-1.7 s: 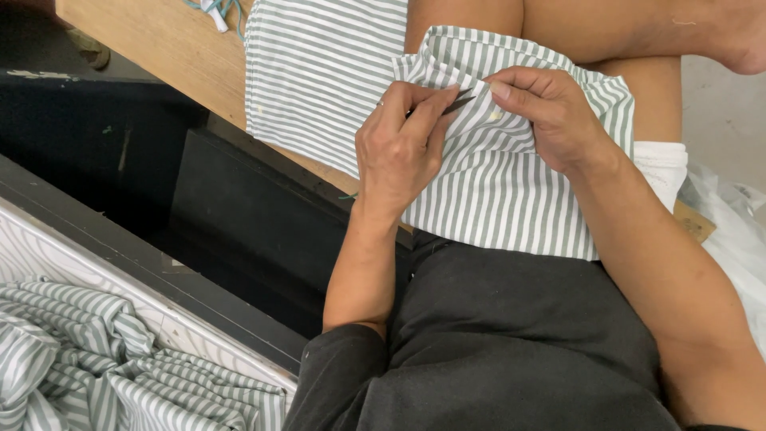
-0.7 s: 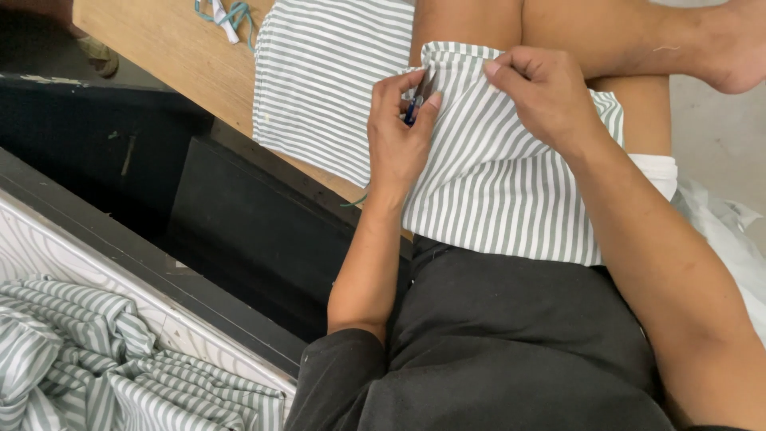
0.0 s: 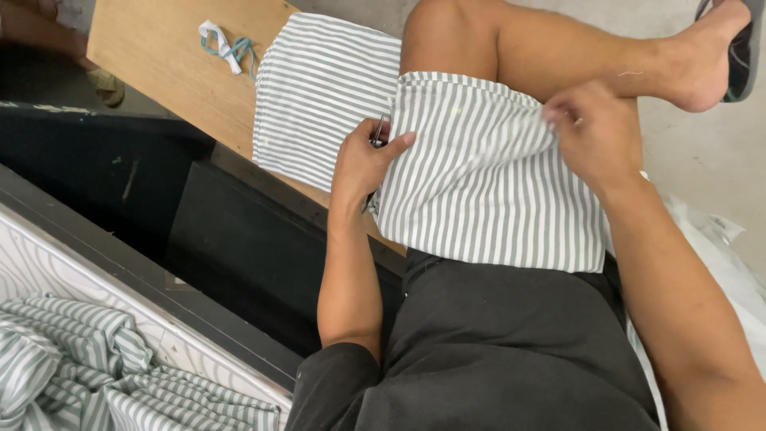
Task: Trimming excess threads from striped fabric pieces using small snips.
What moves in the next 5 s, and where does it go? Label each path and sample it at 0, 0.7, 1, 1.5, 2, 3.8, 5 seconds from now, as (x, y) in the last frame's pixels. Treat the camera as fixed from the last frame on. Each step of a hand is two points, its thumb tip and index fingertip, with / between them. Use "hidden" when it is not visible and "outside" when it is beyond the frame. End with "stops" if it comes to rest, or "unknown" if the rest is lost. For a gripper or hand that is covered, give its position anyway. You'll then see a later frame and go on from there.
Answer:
small blue-handled thread snips: (378, 134) (343, 126) (391, 114) (376, 147) hidden hidden (334, 118)
bundle of green-and-white striped fabric pieces: (491, 174) (491, 171) (496, 176) (490, 171) (495, 178) (143, 52) (207, 55)
bundle of green-and-white striped fabric pieces: (326, 102) (326, 102) (326, 102) (326, 102) (326, 102) (326, 102) (322, 87)
left hand: (413, 134)/(394, 135) (372, 110)/(353, 110) (414, 105)/(387, 94) (411, 161)/(385, 135) (411, 184)/(394, 144) (122, 46)/(121, 46) (342, 127)/(338, 127)
right hand: (560, 110)/(556, 110) (588, 136)/(609, 121) (498, 106)/(500, 87) (557, 166)/(603, 151) (592, 183)/(589, 138) (507, 160)/(486, 148) (512, 169)/(498, 155)

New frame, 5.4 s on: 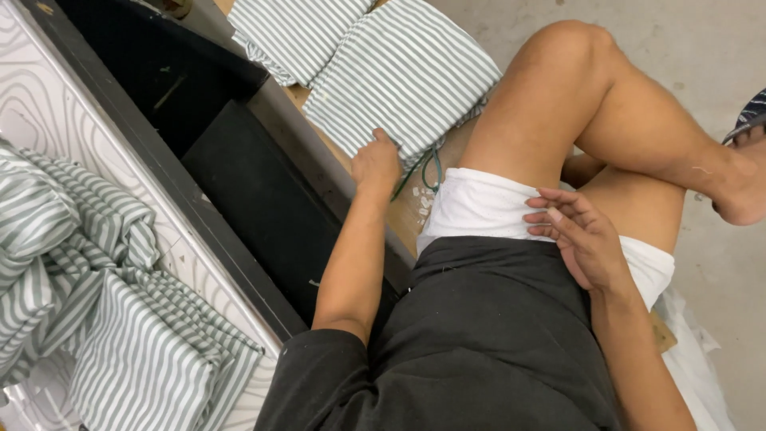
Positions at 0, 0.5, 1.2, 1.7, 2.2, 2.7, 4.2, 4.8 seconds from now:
small blue-handled thread snips: hidden hidden (429, 196) (467, 94) (487, 130) (486, 129) (520, 148) (521, 148)
bundle of green-and-white striped fabric pieces: (401, 81) (419, 28) (616, 133) (543, 158) (549, 156) (560, 157) stops
left hand: (385, 155)/(378, 137) outside (445, 199)/(469, 164) (489, 96)/(476, 71) (509, 115)/(500, 91) (509, 117)/(504, 98) (541, 150)/(532, 126) (543, 150)/(534, 126)
right hand: (554, 215)/(544, 191) (514, 211)/(551, 152) (631, 266)/(632, 214) (570, 101)/(578, 84) (577, 126)/(584, 131) (551, 141)/(547, 123) (543, 131)/(543, 125) (547, 130)/(542, 128)

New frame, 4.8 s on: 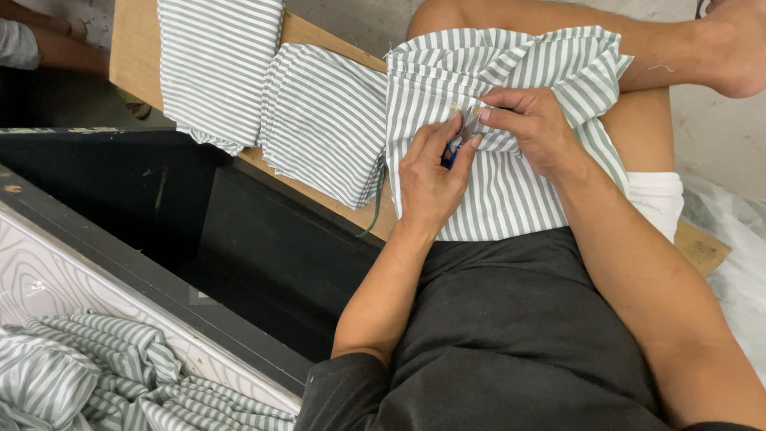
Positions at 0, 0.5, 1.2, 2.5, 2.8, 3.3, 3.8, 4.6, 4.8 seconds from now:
small blue-handled thread snips: (455, 144) (454, 144) (454, 144) (451, 144) (452, 145) (452, 145) (446, 144) (411, 128) (416, 137)
left hand: (478, 137)/(459, 117) (478, 138)/(461, 116) (479, 136)/(461, 114) (473, 134)/(457, 115) (473, 136)/(458, 116) (473, 134)/(458, 116) (468, 133)/(450, 113) (423, 107)/(426, 106) (433, 117)/(429, 117)

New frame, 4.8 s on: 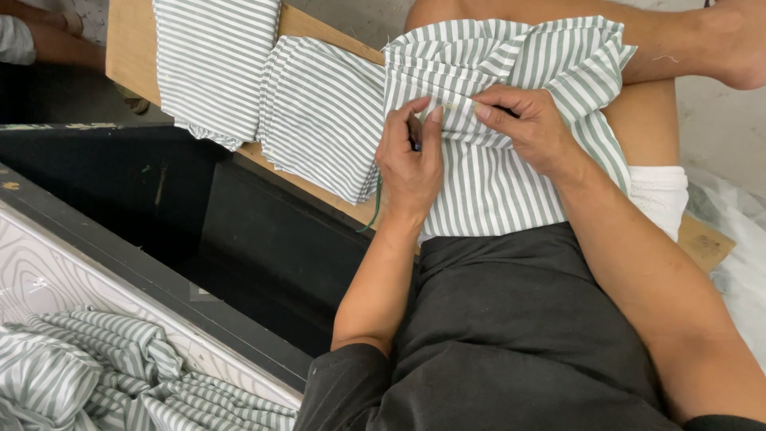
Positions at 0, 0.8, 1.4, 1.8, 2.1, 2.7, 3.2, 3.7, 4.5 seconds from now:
small blue-handled thread snips: (414, 132) (415, 133) (431, 132) (432, 129) (431, 128) (430, 128) (430, 127) (431, 121) (432, 129)
left hand: (431, 111)/(427, 111) (435, 127)/(411, 106) (449, 117)/(433, 91) stops
right hand: (477, 106)/(466, 111) (456, 98)/(438, 82) (461, 72)/(454, 69) (460, 66)/(452, 70) (461, 67)/(456, 70) (460, 69)/(453, 71) (459, 66)/(453, 76) stops

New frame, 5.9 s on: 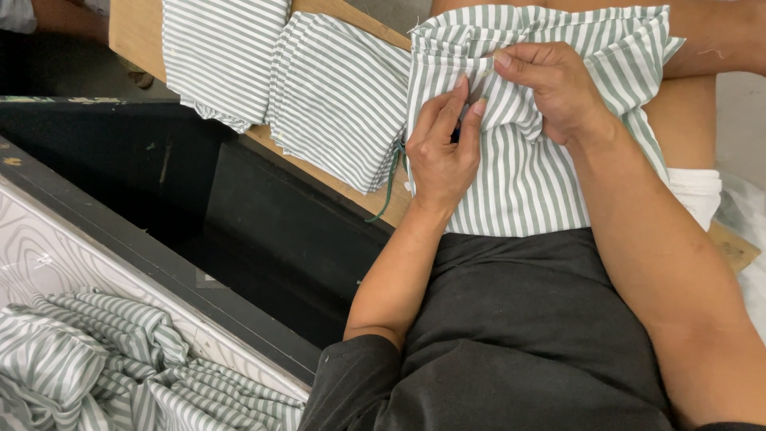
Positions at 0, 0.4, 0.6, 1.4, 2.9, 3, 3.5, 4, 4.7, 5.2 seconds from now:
small blue-handled thread snips: (460, 122) (459, 122) (460, 120) (460, 120) (425, 131) (425, 130) (425, 129) (337, 118) (433, 132) (426, 143)
left hand: (478, 106)/(463, 80) (479, 105)/(463, 79) (479, 104)/(462, 77) (478, 106)/(462, 79) (450, 111)/(450, 100) (450, 111)/(450, 100) (446, 110)/(449, 106) (336, 101)/(343, 90) (443, 117)/(456, 111) (450, 126)/(456, 115)
right hand: (492, 58)/(488, 70) (491, 58)/(489, 74) (492, 57)/(489, 76) (492, 57)/(489, 75) (476, 100)/(464, 85) (475, 103)/(462, 85) (465, 106)/(455, 89) (482, 97)/(467, 85) (524, 97)/(528, 111) (491, 139)/(508, 136)

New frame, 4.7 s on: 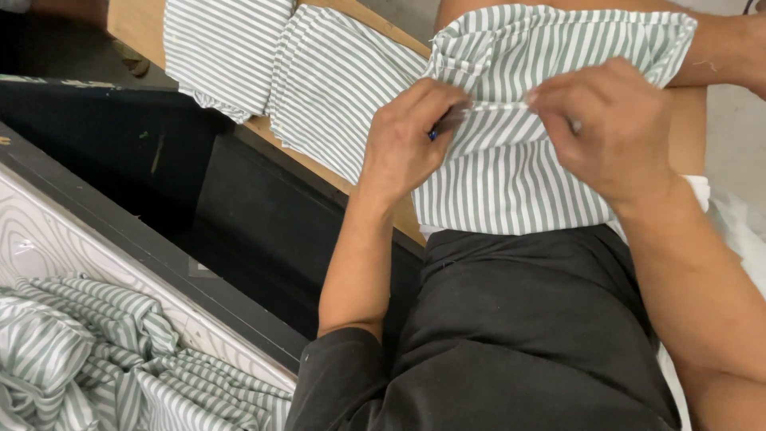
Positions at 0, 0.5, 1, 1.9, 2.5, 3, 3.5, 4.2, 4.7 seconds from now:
small blue-handled thread snips: (442, 126) (433, 137) (420, 128) (422, 133) (444, 135) (452, 126) (432, 134) (423, 125) (421, 123)
left hand: (452, 111)/(466, 105) (458, 121)/(464, 110) (455, 118)/(434, 127) (455, 126)/(436, 132) (444, 141)/(441, 115) (443, 133)/(447, 119) (472, 116)/(438, 127) (455, 118)/(452, 132) (453, 115)/(447, 127)
right hand: (533, 94)/(537, 108) (498, 136)/(515, 134) (474, 131)/(479, 122) (473, 122)/(474, 128) (479, 120)/(482, 129) (475, 126)/(478, 135) (508, 111)/(504, 115) (464, 143)/(478, 133) (465, 154)/(477, 145)

